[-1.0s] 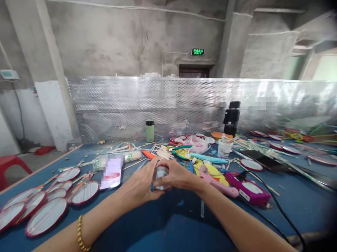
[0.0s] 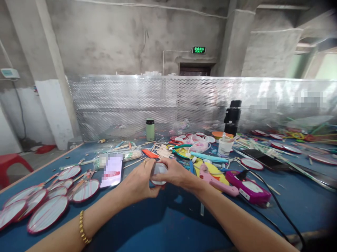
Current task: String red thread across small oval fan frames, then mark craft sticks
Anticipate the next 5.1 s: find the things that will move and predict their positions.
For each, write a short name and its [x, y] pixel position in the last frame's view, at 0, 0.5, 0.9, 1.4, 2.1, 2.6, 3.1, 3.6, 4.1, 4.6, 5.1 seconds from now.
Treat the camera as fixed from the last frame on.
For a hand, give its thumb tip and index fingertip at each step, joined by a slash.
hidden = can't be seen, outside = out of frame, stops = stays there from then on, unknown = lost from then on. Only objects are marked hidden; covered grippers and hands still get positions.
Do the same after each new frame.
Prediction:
small white oval fan frame with red rim: [159, 173] [151, 160] [154, 163] [154, 165] [154, 165] [155, 166] [157, 166] [155, 171] [154, 171] [157, 168] [157, 165]
left hand: [158, 184]/[160, 165] [150, 168]/[150, 153] [154, 172]/[153, 156] [152, 174]/[156, 161] [153, 173]/[155, 159] [154, 176]/[157, 159] [156, 176]/[159, 158] [155, 159]/[155, 167] [152, 160]/[151, 168] [155, 160]/[156, 167] [165, 173]/[162, 167]
right hand: [153, 180]/[153, 172] [153, 169]/[149, 161] [153, 165]/[148, 165] [152, 169]/[150, 167] [154, 165]/[153, 164] [157, 161]/[155, 161] [156, 162]/[156, 167] [153, 166]/[152, 172] [153, 167]/[153, 172] [155, 163]/[154, 168] [156, 161]/[155, 166]

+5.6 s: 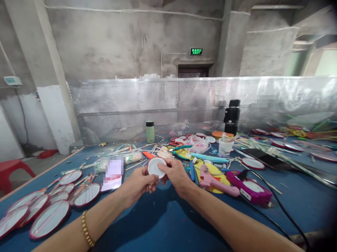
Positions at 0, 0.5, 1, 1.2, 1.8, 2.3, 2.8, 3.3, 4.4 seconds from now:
small white oval fan frame with red rim: [157, 167] [158, 167] [153, 173] [147, 168] [152, 179] [152, 179] [153, 180] [153, 181] [156, 183]
left hand: [162, 178]/[159, 177] [162, 174]/[158, 177] [153, 169]/[150, 175] [146, 166]/[144, 170] [146, 178]/[149, 178] [147, 178]/[149, 179] [147, 178]/[150, 179] [148, 178]/[149, 180] [155, 175]/[158, 172]
right hand: [156, 164]/[155, 169] [157, 164]/[156, 168] [152, 170]/[151, 175] [161, 157]/[160, 161] [166, 157]/[165, 160] [166, 163]/[167, 167] [166, 162]/[165, 164] [165, 163]/[166, 167] [161, 170]/[158, 171]

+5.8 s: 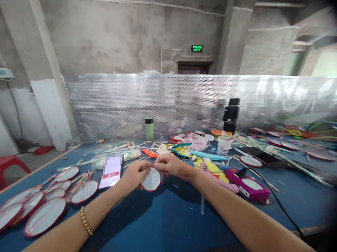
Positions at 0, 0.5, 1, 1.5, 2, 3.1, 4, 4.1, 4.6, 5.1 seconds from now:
small white oval fan frame with red rim: [151, 179] [149, 176] [149, 180] [149, 179] [150, 183] [149, 170] [153, 172] [153, 173] [153, 171] [150, 166]
left hand: [152, 170]/[155, 169] [149, 167]/[153, 167] [152, 171]/[155, 172] [153, 170]/[154, 170] [156, 172]/[156, 171] [148, 163]/[152, 161] [153, 172]/[151, 168] [154, 173]/[150, 168] [152, 172]/[150, 166] [149, 166]/[149, 162]
right hand: [152, 166]/[157, 171] [154, 168]/[159, 170] [155, 164]/[154, 162] [154, 170]/[157, 170] [157, 161]/[159, 162] [157, 164]/[154, 157] [151, 182]/[146, 164] [151, 183]/[146, 166] [149, 179]/[145, 167] [147, 171]/[149, 171]

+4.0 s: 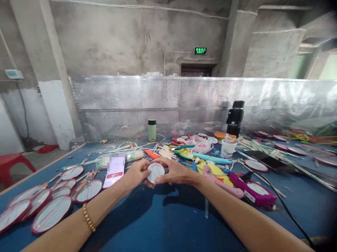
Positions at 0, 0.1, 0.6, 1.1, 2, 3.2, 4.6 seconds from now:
small white oval fan frame with red rim: [156, 173] [156, 174] [156, 172] [153, 167] [148, 165] [152, 175] [156, 173]
left hand: [156, 173]/[154, 169] [157, 174]/[153, 170] [155, 173]/[153, 167] [152, 167]/[151, 163] [146, 164]/[146, 160] [145, 172]/[150, 170] [150, 173]/[161, 162]
right hand: [154, 183]/[149, 165] [154, 185]/[149, 167] [153, 180]/[148, 168] [150, 172]/[152, 173] [150, 178]/[149, 172] [160, 163]/[158, 166] [159, 167]/[158, 172]

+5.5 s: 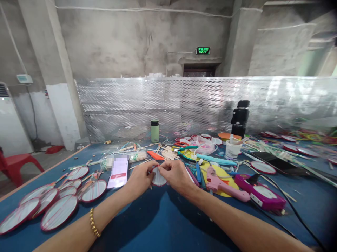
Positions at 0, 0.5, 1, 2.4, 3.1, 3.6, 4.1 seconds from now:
small white oval fan frame with red rim: [158, 176] [160, 177] [159, 175] [157, 179] [160, 181] [161, 188] [161, 187]
left hand: [153, 174]/[161, 169] [153, 174]/[155, 170] [154, 172]/[157, 172] [154, 176]/[155, 177] [160, 177]/[160, 177] [162, 180]/[163, 182] [163, 178]/[164, 180]
right hand: [161, 168]/[159, 174] [161, 167]/[161, 169] [161, 164]/[157, 165] [174, 160]/[173, 161] [164, 169]/[164, 168] [160, 178]/[160, 173] [166, 173]/[163, 169]

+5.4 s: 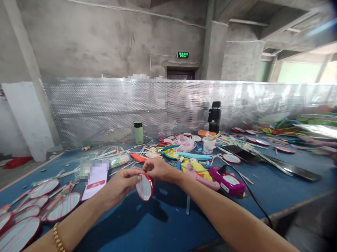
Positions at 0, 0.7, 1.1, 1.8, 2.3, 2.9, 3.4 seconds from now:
small white oval fan frame with red rim: [144, 187] [140, 190] [143, 181] [139, 174] [139, 173] [137, 172] [136, 171]
thin wooden craft stick: [145, 172] [144, 166] [155, 146] hidden hidden hidden hidden
left hand: [144, 178]/[147, 177] [141, 179]/[143, 180] [144, 173]/[145, 172] [142, 167]/[140, 168] [142, 168]/[139, 169] [139, 165]/[138, 166] [137, 165]/[136, 166]
right hand: [146, 177]/[144, 175] [159, 156]/[159, 156] [154, 153]/[148, 145] [137, 178]/[133, 166] [136, 176]/[133, 170] [133, 176]/[136, 172] [133, 174]/[134, 175]

